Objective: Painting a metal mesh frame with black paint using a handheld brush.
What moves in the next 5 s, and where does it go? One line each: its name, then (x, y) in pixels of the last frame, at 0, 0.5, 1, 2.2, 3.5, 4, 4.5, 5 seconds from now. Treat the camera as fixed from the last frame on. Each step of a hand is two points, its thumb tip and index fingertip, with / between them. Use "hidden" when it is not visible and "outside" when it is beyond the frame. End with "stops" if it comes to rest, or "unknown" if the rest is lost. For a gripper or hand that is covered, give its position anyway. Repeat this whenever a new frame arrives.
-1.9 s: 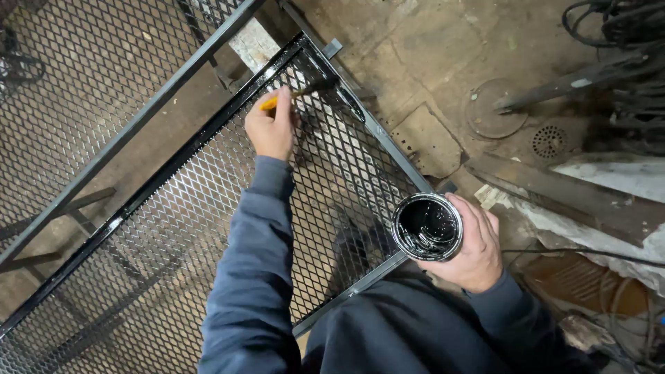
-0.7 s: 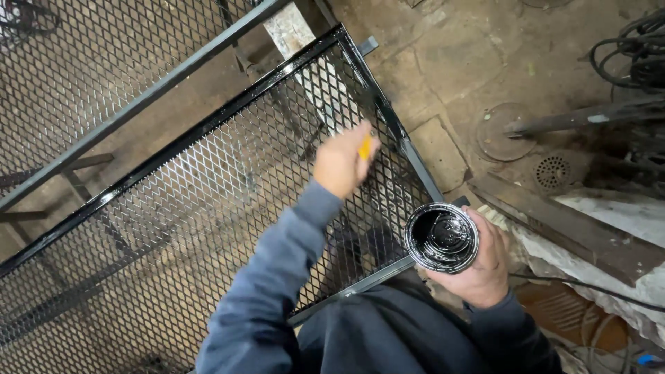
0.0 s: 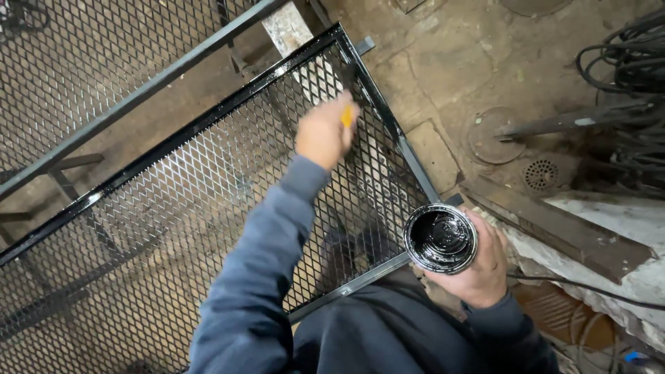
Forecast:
yellow-handled paintbrush: (348, 97) (382, 144) (341, 97) (394, 173) (460, 279) (368, 212) (356, 150) (356, 130)
open can of black paint: (441, 240) (443, 256) (448, 262) (464, 259) (469, 275) (468, 255) (480, 267) (487, 270)
left hand: (353, 112)/(349, 97) (378, 140)/(379, 136) (340, 101)/(338, 92) (399, 191)/(397, 175) (465, 292)/(459, 274) (329, 208)/(349, 208) (348, 149)/(351, 149) (352, 132)/(348, 122)
right hand: (418, 265)/(470, 211) (419, 276)/(478, 235) (424, 284)/(482, 242) (437, 278)/(499, 239) (447, 290)/(509, 257) (446, 274)/(509, 235) (456, 287)/(522, 251) (460, 287)/(528, 255)

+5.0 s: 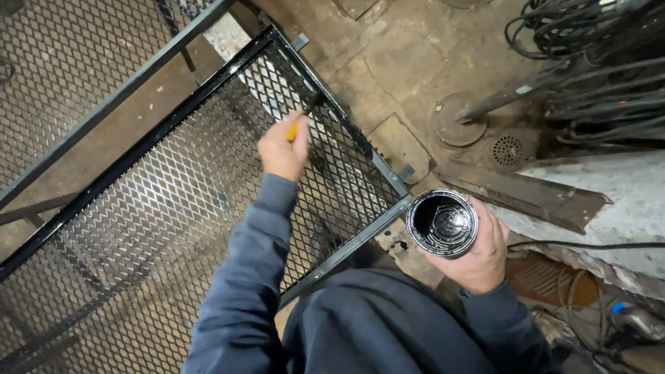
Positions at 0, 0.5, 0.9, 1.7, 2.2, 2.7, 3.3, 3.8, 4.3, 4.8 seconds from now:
yellow-handled paintbrush: (304, 116) (377, 193) (296, 105) (361, 171) (372, 194) (422, 235) (430, 229) (340, 197) (374, 191) (378, 188)
open can of black paint: (443, 223) (448, 222) (453, 228) (456, 229) (452, 224) (443, 223) (442, 228) (458, 216) (468, 225) (471, 226)
left hand: (300, 118)/(297, 110) (378, 198)/(376, 190) (298, 107)/(292, 98) (349, 167)/(350, 162) (378, 211)/(376, 193) (423, 248)/(422, 234) (441, 241)/(431, 226) (326, 190)/(327, 194) (379, 187)/(378, 188) (382, 185)/(378, 184)
right hand: (424, 246)/(473, 201) (429, 245)/(480, 198) (434, 252)/(483, 205) (436, 253)/(487, 206) (432, 247)/(482, 200) (429, 234)/(477, 199) (424, 242)/(473, 204) (434, 237)/(490, 195) (442, 247)/(499, 206) (445, 250)/(505, 207)

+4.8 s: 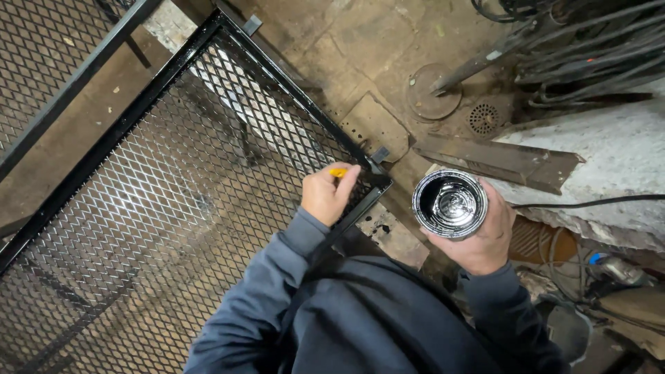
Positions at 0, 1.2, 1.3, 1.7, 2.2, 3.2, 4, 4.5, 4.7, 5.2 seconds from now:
yellow-handled paintbrush: (353, 175) (342, 170) (351, 171) (352, 175) (363, 198) (349, 181) (337, 172) (361, 206) (327, 201) (409, 240)
open can of black paint: (450, 204) (448, 204) (449, 205) (447, 205) (449, 203) (446, 207) (445, 205) (451, 204) (434, 210) (424, 214)
left hand: (356, 171)/(353, 170) (355, 165)/(349, 164) (358, 165)/(353, 164) (353, 169)/(350, 166) (375, 206)/(366, 195) (354, 183)/(354, 177) (340, 173)/(340, 167) (360, 207)/(360, 195) (329, 208)/(328, 198) (413, 256)/(411, 240)
right hand: (426, 229)/(481, 181) (425, 229)/(479, 183) (427, 230)/(478, 183) (426, 231)/(477, 183) (427, 228)/(478, 179) (424, 231)/(469, 181) (422, 230)/(471, 180) (429, 228)/(477, 179) (415, 229)/(463, 186) (412, 229)/(456, 189)

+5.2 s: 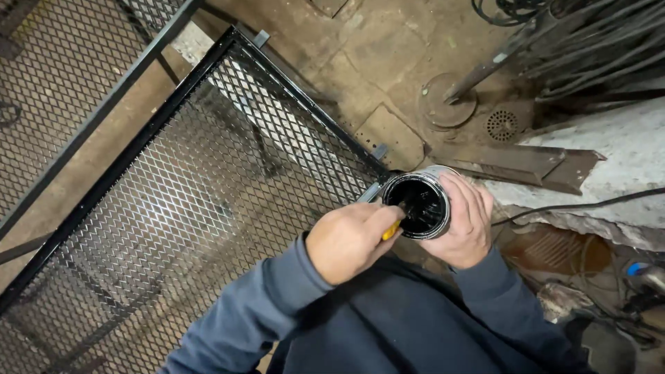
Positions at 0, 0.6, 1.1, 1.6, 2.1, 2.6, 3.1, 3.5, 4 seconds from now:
yellow-handled paintbrush: (397, 220) (405, 223) (407, 230) (309, 210) (342, 192) (333, 196) (313, 217) (356, 169) (315, 212)
open can of black paint: (419, 203) (423, 213) (424, 220) (417, 211) (437, 235) (448, 238) (446, 232) (451, 238) (442, 232)
left hand: (401, 237)/(399, 220) (410, 232)/(406, 217) (411, 240)/(405, 225) (285, 217)/(295, 207) (344, 198)/(340, 190) (332, 203)/(330, 194) (313, 222)/(308, 215) (367, 172)/(350, 165) (313, 215)/(310, 209)
right hand: (410, 219)/(447, 176) (406, 230)/(448, 185) (407, 237)/(448, 192) (403, 238)/(448, 188) (414, 252)/(474, 218) (421, 257)/(487, 224) (422, 252)/(485, 218) (426, 254)/(490, 225) (419, 254)/(482, 220)

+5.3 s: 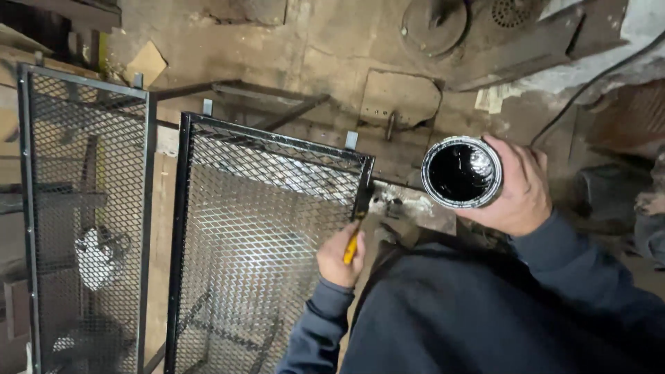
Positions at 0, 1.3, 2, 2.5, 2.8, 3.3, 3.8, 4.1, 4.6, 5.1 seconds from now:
yellow-handled paintbrush: (356, 229) (338, 192) (313, 356) (379, 338) (383, 335) (381, 331) (382, 335) (380, 338) (362, 357) (377, 342)
open can of black paint: (461, 173) (468, 247) (406, 291) (403, 317) (404, 318) (405, 318) (405, 317) (403, 321) stops
left hand: (360, 233)/(356, 222) (344, 190)/(340, 189) (305, 365)/(295, 353) (385, 349)/(380, 334) (391, 344)/(384, 329) (388, 338)/(383, 324) (388, 344)/(382, 329) (388, 346)/(381, 331) (372, 367)/(365, 352) (385, 353)/(378, 337)
right hand: (453, 200)/(491, 138) (445, 264)/(497, 224) (403, 307)/(424, 271) (397, 333)/(414, 302) (398, 331)/(416, 302) (400, 330)/(416, 302) (402, 330)/(415, 305) (399, 332)/(415, 311) stops

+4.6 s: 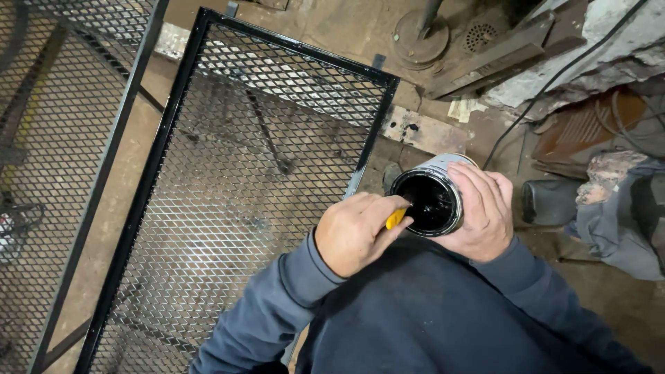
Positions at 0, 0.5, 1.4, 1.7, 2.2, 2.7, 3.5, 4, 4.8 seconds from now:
yellow-handled paintbrush: (400, 213) (409, 212) (292, 204) (298, 204) (330, 203) (321, 214) (339, 164) (312, 223) (319, 224)
open can of black paint: (430, 197) (429, 198) (430, 178) (435, 180) (457, 191) (464, 184) (470, 186) (446, 188) (446, 174)
left hand: (409, 226)/(406, 205) (416, 223)/(411, 205) (273, 211)/(283, 204) (291, 205)/(295, 203) (328, 206)/(324, 199) (322, 215)/(317, 209) (339, 167)/(336, 160) (321, 217)/(309, 221) (317, 228)/(313, 222)
right hand: (419, 222)/(452, 170) (417, 219)/(450, 172) (415, 197)/(465, 159) (418, 199)/(465, 161) (436, 205)/(491, 169) (439, 201)/(497, 161) (444, 203)/(501, 162) (428, 207)/(472, 163) (430, 195)/(469, 143)

